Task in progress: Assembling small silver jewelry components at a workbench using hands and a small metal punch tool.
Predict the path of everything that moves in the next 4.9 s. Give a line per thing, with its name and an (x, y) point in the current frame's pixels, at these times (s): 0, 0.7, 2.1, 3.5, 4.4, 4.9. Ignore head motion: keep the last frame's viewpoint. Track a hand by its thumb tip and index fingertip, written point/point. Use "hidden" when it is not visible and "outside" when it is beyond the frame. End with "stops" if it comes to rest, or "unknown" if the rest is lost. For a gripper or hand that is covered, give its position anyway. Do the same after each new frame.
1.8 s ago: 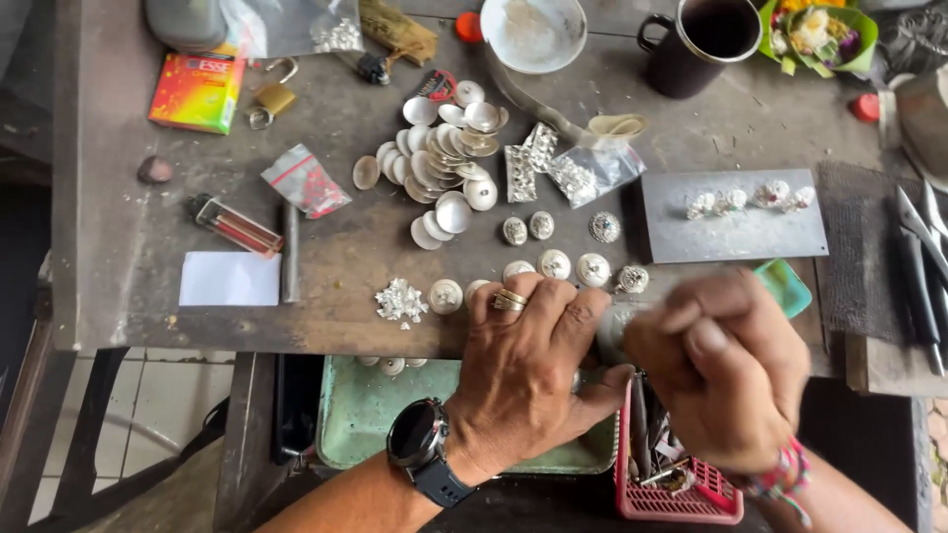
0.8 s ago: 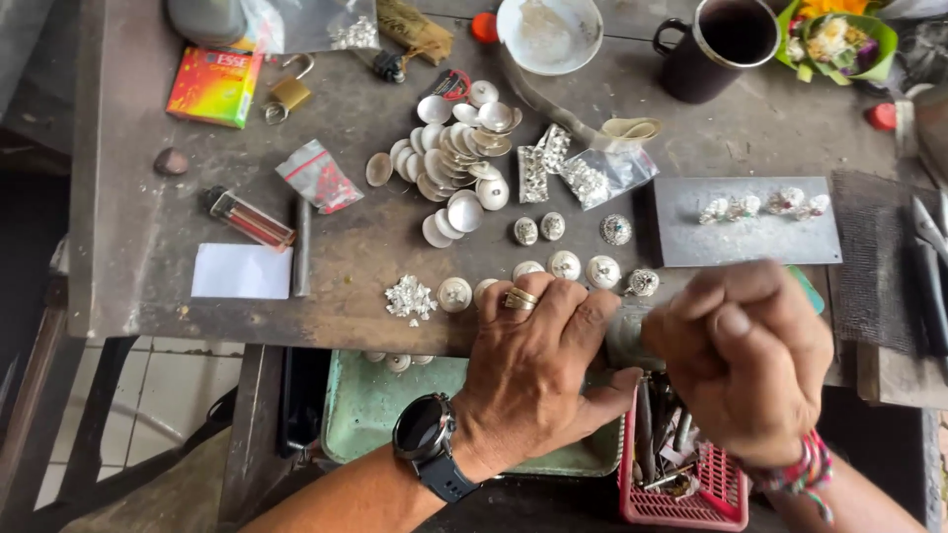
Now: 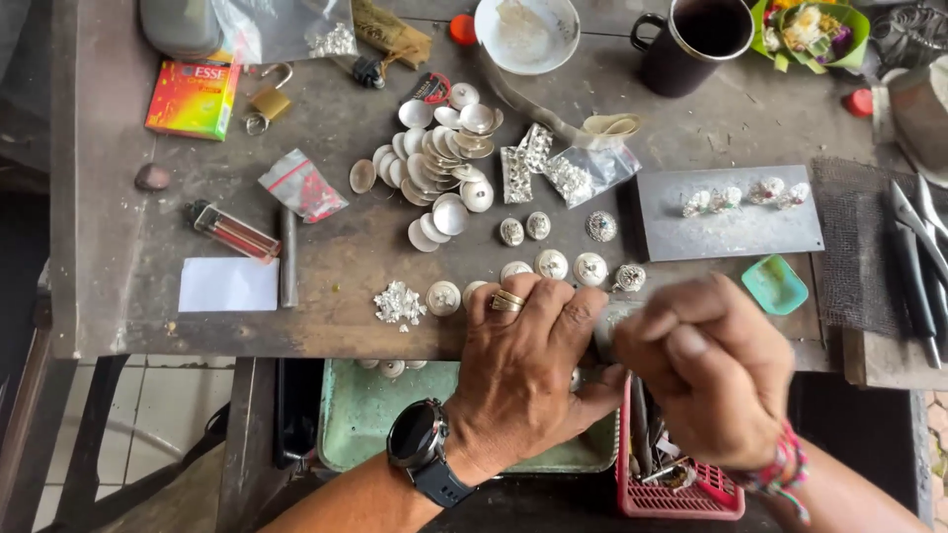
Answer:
dark brown metal punch rod: hidden hidden hidden (730, 321) outside outside
left hand: (631, 367)/(597, 299) (638, 369)/(596, 303) (648, 371)/(603, 298) (644, 405)/(612, 314) (572, 325)/(574, 308) (604, 377)/(576, 311)
right hand: (685, 323)/(652, 329) (696, 319)/(670, 320) (694, 323)/(664, 326) (762, 333)/(764, 280) outside outside

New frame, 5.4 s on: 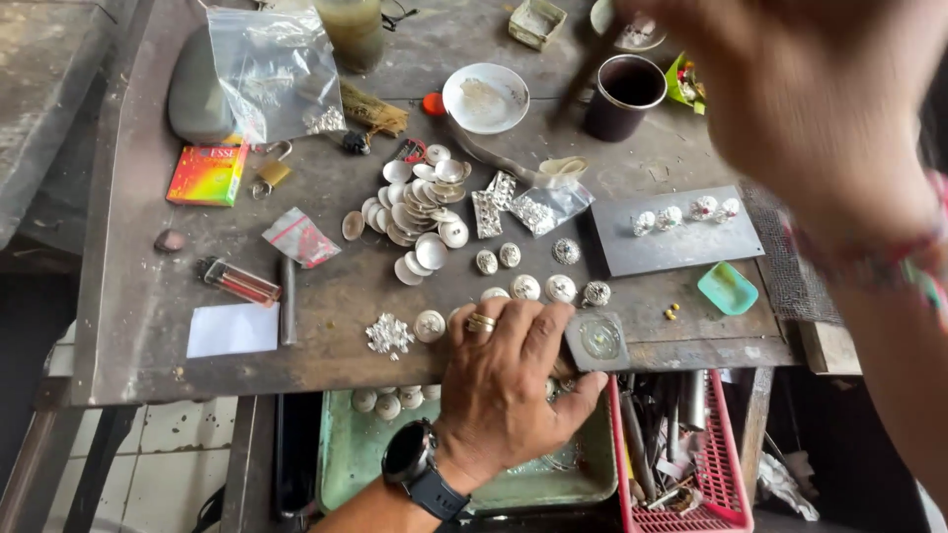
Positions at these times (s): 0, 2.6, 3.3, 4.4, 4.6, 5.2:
dark brown metal punch rod: (587, 71) (632, 155) (624, 336) hidden hidden hidden
left hand: (602, 377)/(564, 310) (606, 377)/(566, 315) (611, 381)/(569, 317) (600, 375)/(563, 330) stops
right hand: (780, 10)/outside (741, 77)/(686, 66) (641, 331)/(620, 309) (648, 287)/(659, 340) (653, 292)/(667, 340) (642, 303)/(665, 340)

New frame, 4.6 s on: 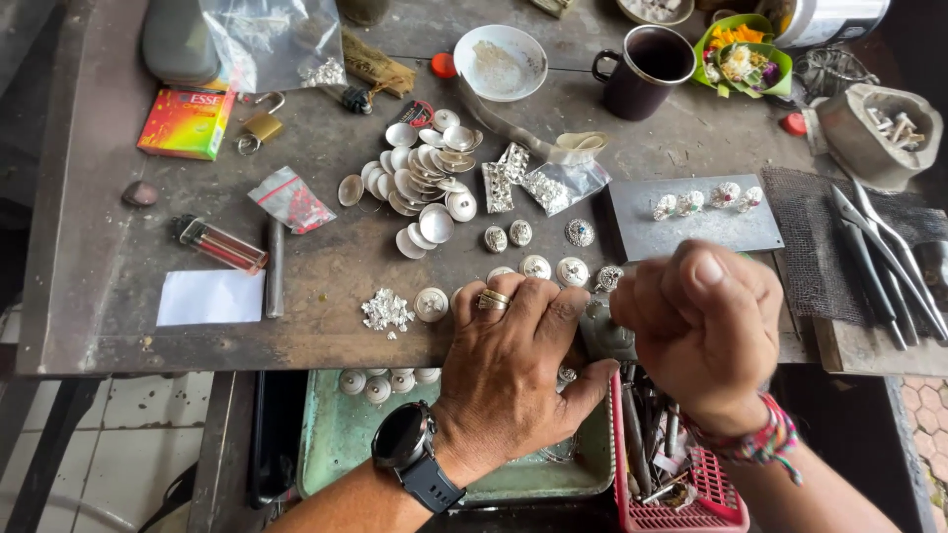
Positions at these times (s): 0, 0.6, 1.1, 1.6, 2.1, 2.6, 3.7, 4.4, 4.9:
right hand: (697, 267)/(702, 323) (684, 279)/(700, 322) (685, 302)/(658, 317) (665, 256)/(649, 256) (683, 268)/(671, 272) (656, 309)/(644, 311) (673, 249)/(662, 260) (690, 294)/(672, 296) (666, 254)/(669, 279)

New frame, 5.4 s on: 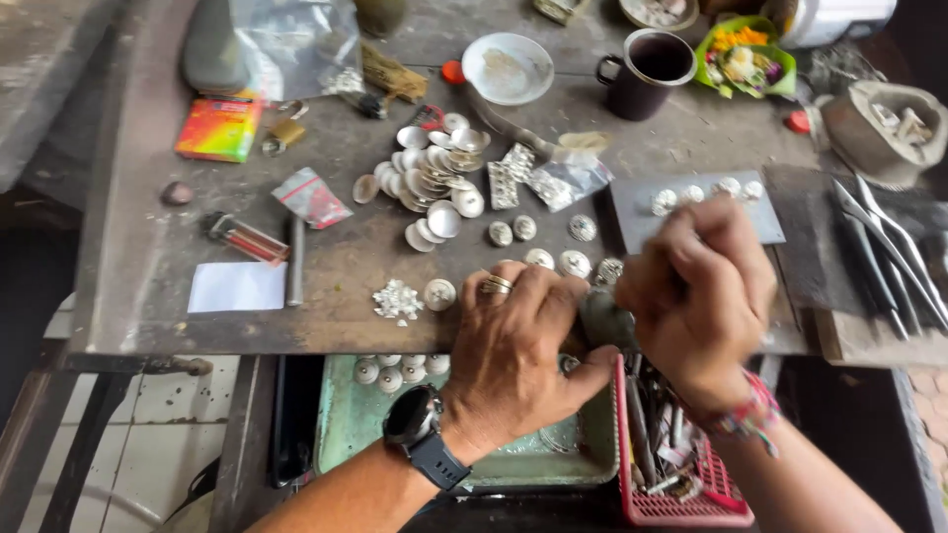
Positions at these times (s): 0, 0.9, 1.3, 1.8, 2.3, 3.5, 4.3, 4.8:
right hand: (677, 245)/(685, 257) (665, 251)/(665, 262) (663, 235)/(650, 240) (665, 250)/(657, 259) (672, 271)/(659, 279) (642, 270)/(629, 283) (653, 237)/(649, 254) (674, 272)/(658, 279)

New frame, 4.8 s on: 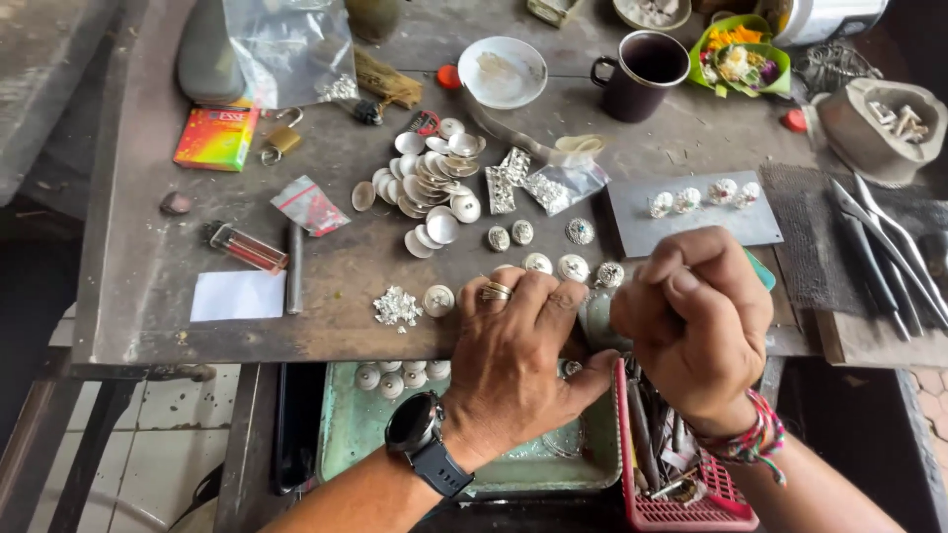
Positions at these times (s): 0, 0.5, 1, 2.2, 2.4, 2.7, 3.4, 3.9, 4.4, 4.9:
dark brown metal punch rod: hidden hidden hidden hidden hidden (745, 320) (746, 296) (708, 293) (660, 305) (654, 307)
left hand: (624, 356)/(578, 304) (622, 350)/(584, 310) (623, 350)/(584, 307) (622, 349)/(588, 304) (631, 352)/(586, 300) (639, 368)/(591, 279) (682, 358)/(693, 335) (637, 349)/(632, 351) (631, 362)/(634, 385) (629, 367)/(641, 400)
right hand: (674, 277)/(659, 284) (660, 249)/(650, 262) (663, 245)/(653, 255) (671, 248)/(658, 256) (682, 268)/(665, 268) (922, 256)/(875, 247) (830, 224)/(829, 227) (747, 246)/(755, 234) (695, 254)/(692, 255) (689, 253)/(689, 258)

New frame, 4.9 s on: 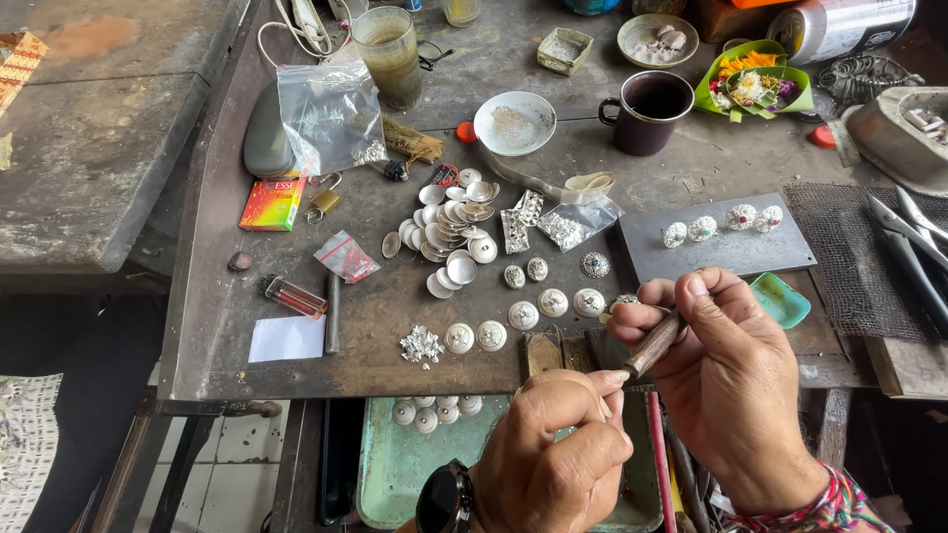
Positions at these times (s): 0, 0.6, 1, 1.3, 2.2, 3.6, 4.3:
dark brown metal punch rod: (658, 341) (657, 342) (659, 338) (699, 314) (738, 317) (610, 354) (612, 357)
left hand: (613, 403)/(615, 436) (616, 407)/(619, 430) (616, 395)/(615, 409) (630, 411)/(631, 429) (680, 432)/(658, 392) (623, 391)/(584, 339) (619, 393)/(584, 335)
right hand: (688, 286)/(690, 291) (690, 284)/(689, 292) (699, 282)/(704, 284) (749, 257)/(750, 265) (823, 248)/(812, 294) (710, 307)/(706, 337) (717, 324)/(715, 339)

